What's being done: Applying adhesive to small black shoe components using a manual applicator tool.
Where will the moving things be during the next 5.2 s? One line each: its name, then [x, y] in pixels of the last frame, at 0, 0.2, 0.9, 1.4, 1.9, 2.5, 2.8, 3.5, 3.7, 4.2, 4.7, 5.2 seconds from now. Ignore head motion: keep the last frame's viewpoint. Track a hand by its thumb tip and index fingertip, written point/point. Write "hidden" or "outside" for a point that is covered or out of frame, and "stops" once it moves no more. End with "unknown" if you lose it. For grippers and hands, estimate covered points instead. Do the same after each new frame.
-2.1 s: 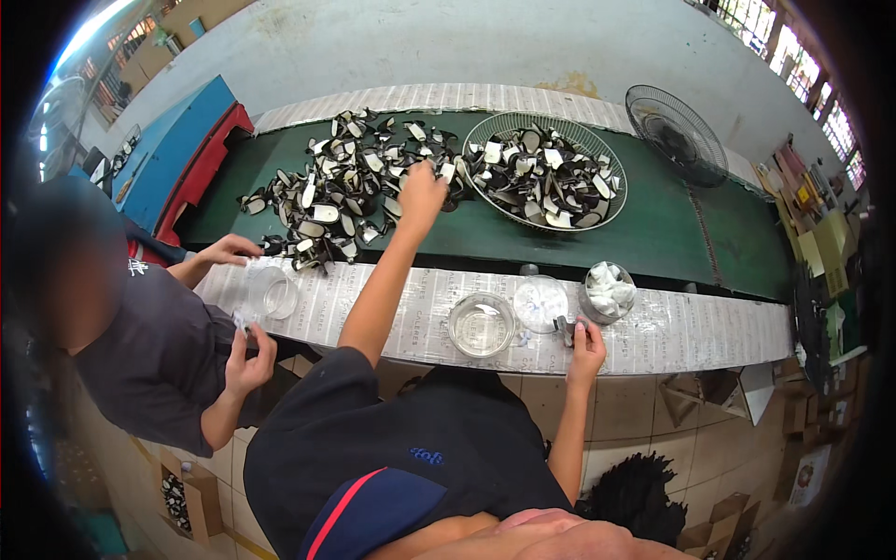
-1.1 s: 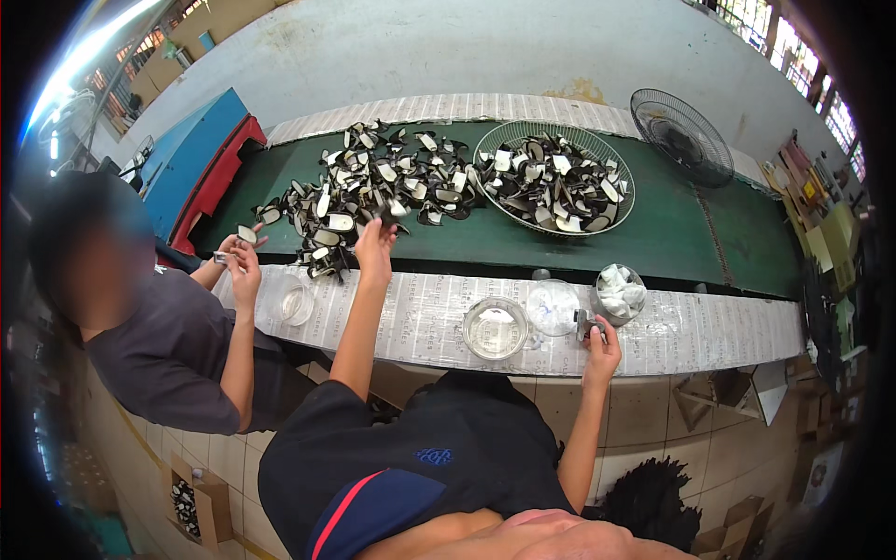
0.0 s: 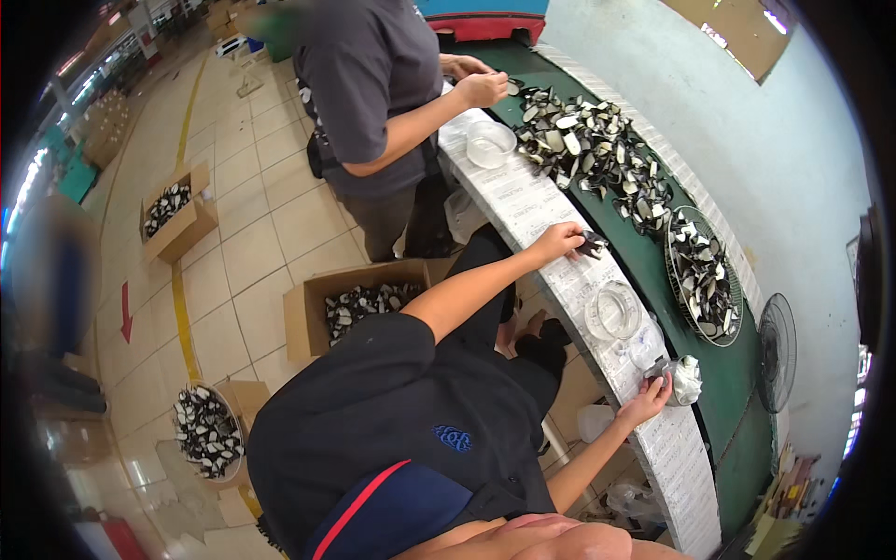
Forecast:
small gray applicator tool: [657, 370] [655, 370] [647, 387] [651, 381] [653, 376] [614, 313] [613, 313] [613, 317] [618, 317] [617, 320] [632, 332] [618, 319]
black and white shoe component: [591, 245] [586, 247] [577, 261] [579, 251] [579, 273] [589, 305] [594, 307] [593, 305] [592, 311] stops
left hand: [582, 240]/[583, 240] [581, 241]/[583, 241] [567, 253]/[569, 252] [566, 239]/[573, 242] [565, 256]/[572, 267] [583, 302]/[588, 297] [591, 304]/[594, 301] [587, 303]/[591, 298] [587, 308]/[592, 304] [589, 315]/[596, 308] [590, 317]/[596, 311] [592, 304]/[594, 308]
right hand: [664, 379]/[669, 372] [663, 380]/[668, 372] [652, 393]/[655, 390] [658, 387]/[661, 382] [659, 388]/[664, 382] [604, 329]/[622, 314] [602, 328]/[620, 313] [610, 335]/[630, 319] [611, 335]/[629, 320] [606, 337]/[623, 321] [620, 344]/[636, 332] [611, 332]/[631, 321]

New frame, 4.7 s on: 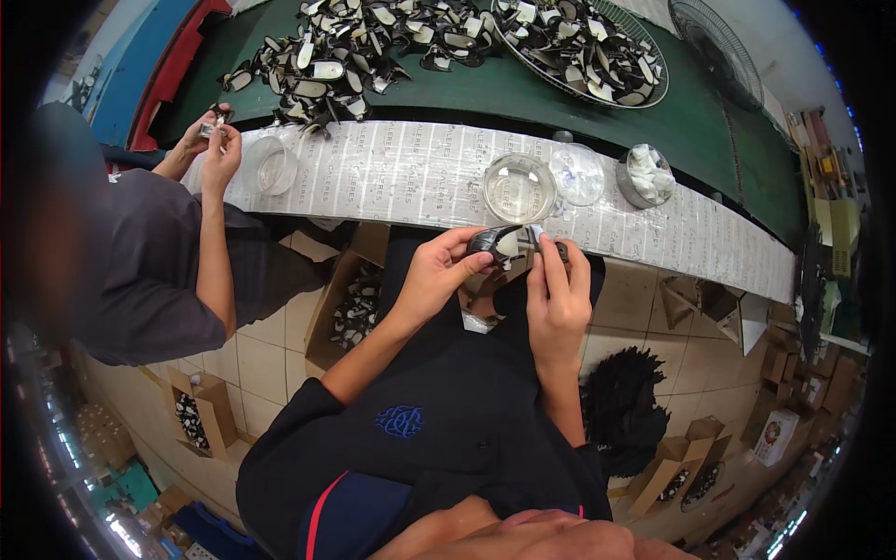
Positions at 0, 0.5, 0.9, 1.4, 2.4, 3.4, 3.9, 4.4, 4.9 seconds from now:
small gray applicator tool: [540, 241] [513, 250] [515, 251] [546, 245] [622, 231] [609, 196] [604, 196] [594, 201] [605, 197]
black and white shoe component: [497, 245] [491, 238] [492, 237] [499, 242] [518, 293] [516, 302] [552, 98] hidden hidden
left hand: [487, 257]/[491, 232] [479, 241]/[487, 231] [481, 239]/[489, 230] [488, 241]/[495, 233] [494, 280]/[509, 276] [491, 309]/[502, 286] [542, 86]/[545, 90] [445, 78]/[427, 60] [406, 101]/[387, 81]
right hand: [539, 263]/[545, 240] [517, 268]/[528, 242] [519, 269]/[528, 244] [550, 263]/[560, 243] [634, 238]/[638, 226] [623, 200]/[620, 187] [620, 201]/[617, 188] [607, 199]/[604, 189] [618, 199]/[616, 187]

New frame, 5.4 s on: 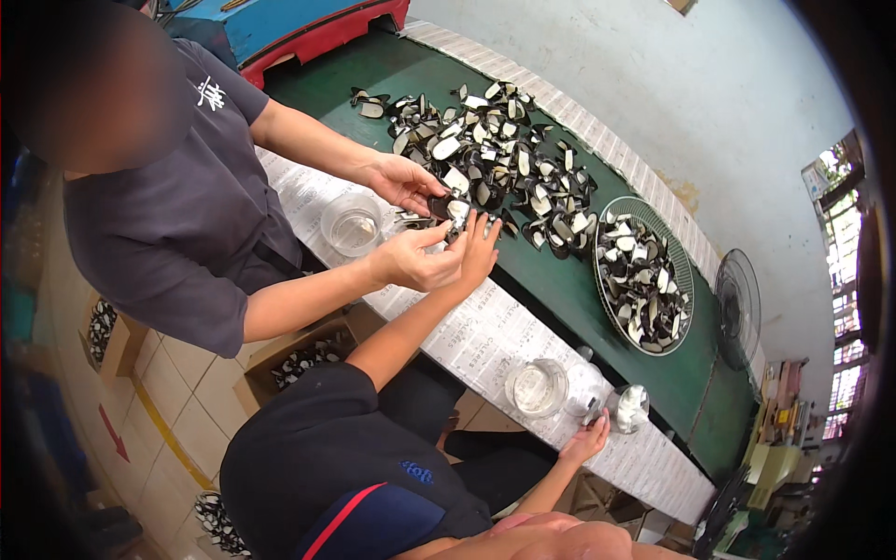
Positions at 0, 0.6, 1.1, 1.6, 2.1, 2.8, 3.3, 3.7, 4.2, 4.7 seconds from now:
small gray applicator tool: [592, 412] [598, 405] [597, 405] [590, 402] [537, 426] [527, 423] [529, 436] [530, 430] [532, 431] [544, 434]
black and white shoe component: [490, 224] [496, 239] [492, 235] [488, 255] [507, 406] [509, 407] [507, 407] [509, 414] stops
left hand: [494, 251]/[495, 220] [489, 245]/[496, 228] [499, 242]/[498, 228] [483, 260]/[483, 240] [495, 404]/[503, 391] [500, 409]/[507, 396] [496, 410]/[505, 396] [500, 418]/[508, 404] stops
right hand: [602, 417]/[606, 407] [607, 413]/[611, 404] [607, 412]/[609, 403] [599, 408]/[604, 400] [544, 437]/[556, 427] [520, 436]/[533, 425] [530, 446]/[545, 436] [521, 443]/[535, 433] [527, 442]/[542, 431] [539, 444]/[554, 436]

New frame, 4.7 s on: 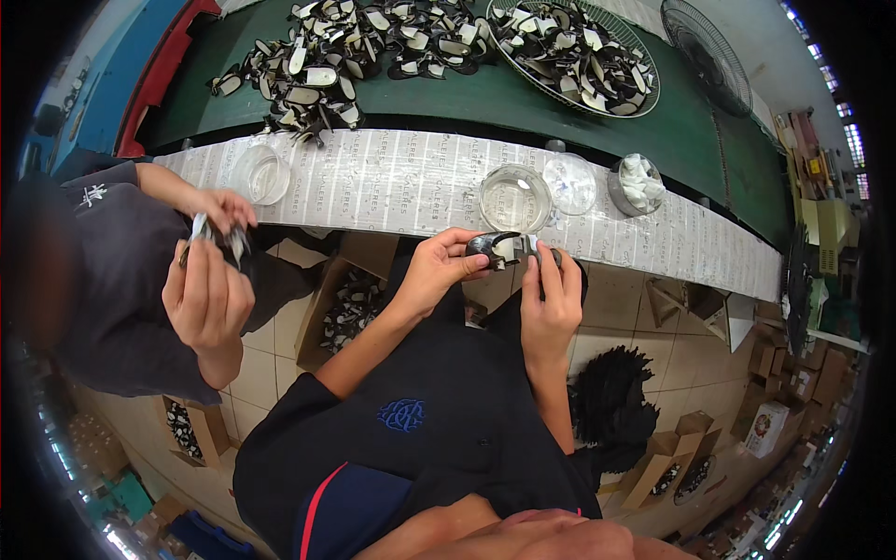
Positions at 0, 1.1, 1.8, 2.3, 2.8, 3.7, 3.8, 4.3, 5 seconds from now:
small gray applicator tool: [532, 248] [530, 252] [601, 213] [602, 239] [561, 300] [600, 278] [623, 254] [609, 210] [597, 211]
black and white shoe component: [494, 251] [495, 244] [513, 287] [521, 286] [515, 275] [514, 272] [516, 272] [492, 287] [531, 245]
left hand: [482, 257]/[485, 238] [481, 246]/[485, 237] [487, 273]/[499, 265] [501, 279]/[508, 269] [506, 277]/[508, 262] [502, 269]/[503, 260] [499, 267]/[503, 258] [490, 288]/[528, 264] [520, 246]/[535, 211]
right hand: [534, 263]/[544, 245] [532, 268]/[543, 251] [616, 214]/[615, 205] [628, 243]/[625, 229] [572, 316]/[589, 295] [615, 288]/[629, 273] [631, 260]/[640, 248] [625, 208]/[621, 196] [614, 209]/[610, 197]

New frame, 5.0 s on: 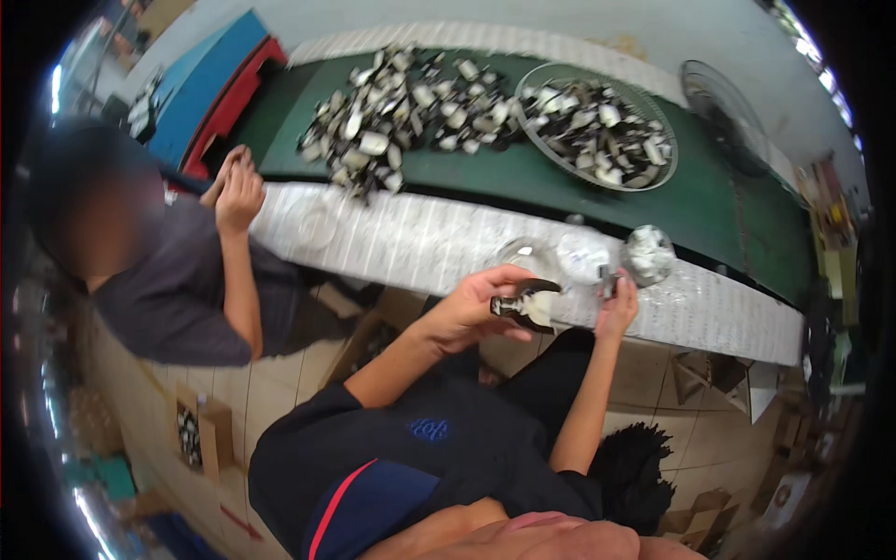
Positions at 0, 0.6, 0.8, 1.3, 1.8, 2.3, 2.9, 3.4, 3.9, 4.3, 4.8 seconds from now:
small gray applicator tool: [609, 283] [598, 274] [602, 274] [609, 274] [552, 296] [506, 317] [504, 313] [505, 324] [512, 319] [519, 317] [539, 316]
black and white shoe component: hidden hidden hidden [405, 155] [462, 274] [491, 307] [497, 308] [498, 309] [503, 315] stops
left hand: [514, 303]/[534, 276] [461, 122]/[450, 105] [443, 142]/[438, 128] [418, 149]/[413, 148] [444, 274]/[449, 263] [476, 306]/[488, 299] [484, 308]/[493, 302] [486, 308]/[495, 302] [493, 316]/[500, 308] [494, 320]/[499, 308] [489, 313]/[497, 309]
right hand: [624, 280]/[622, 269] [615, 272]/[611, 265] [618, 274]/[615, 266] [621, 276]/[620, 266] [565, 304]/[568, 287] [513, 330]/[518, 311] [504, 331]/[509, 312] [513, 337]/[518, 317] [519, 336]/[523, 316] [522, 332]/[529, 312] [543, 330]/[553, 312]

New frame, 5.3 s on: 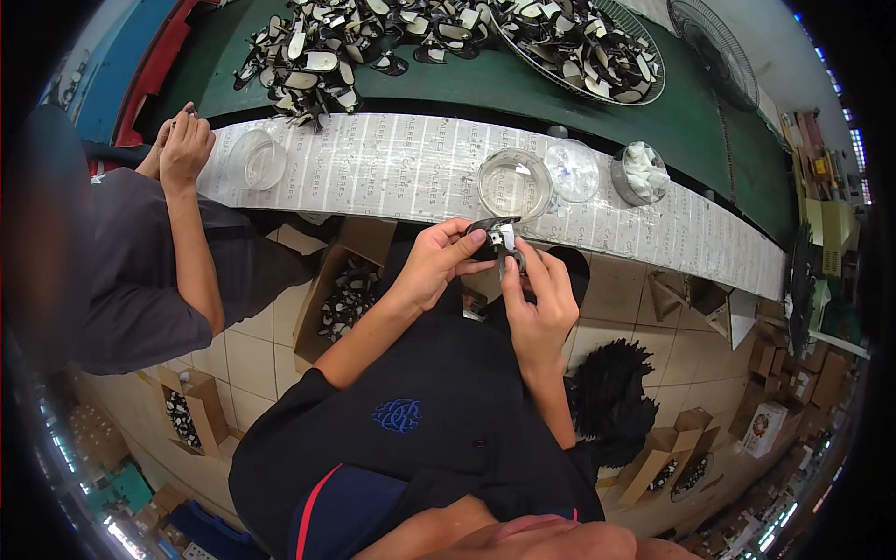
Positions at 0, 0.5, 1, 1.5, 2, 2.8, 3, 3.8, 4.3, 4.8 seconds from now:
small gray applicator tool: [508, 245] [520, 250] [531, 249] [578, 247] [611, 198] [592, 198] [588, 191] [594, 189] [585, 177] [595, 186]
black and white shoe component: [491, 237] [496, 238] [498, 238] [498, 238] [514, 269] [588, 73] hidden hidden hidden hidden
left hand: [478, 232]/[487, 233] [483, 233]/[491, 234] [483, 231]/[492, 233] [478, 229]/[488, 233] [491, 258]/[499, 256] [571, 62]/[572, 65] outside [427, 18]/[421, 2] [445, 23]/[436, 2] [423, 22]/[431, 11]
right hand: [512, 264]/[523, 240] [524, 263]/[535, 242] [534, 264]/[545, 245] [586, 255]/[597, 239] [626, 200]/[623, 188] [607, 198]/[604, 190] [604, 192]/[601, 184] [610, 193]/[607, 185] [596, 176]/[594, 167] [602, 185]/[601, 178]

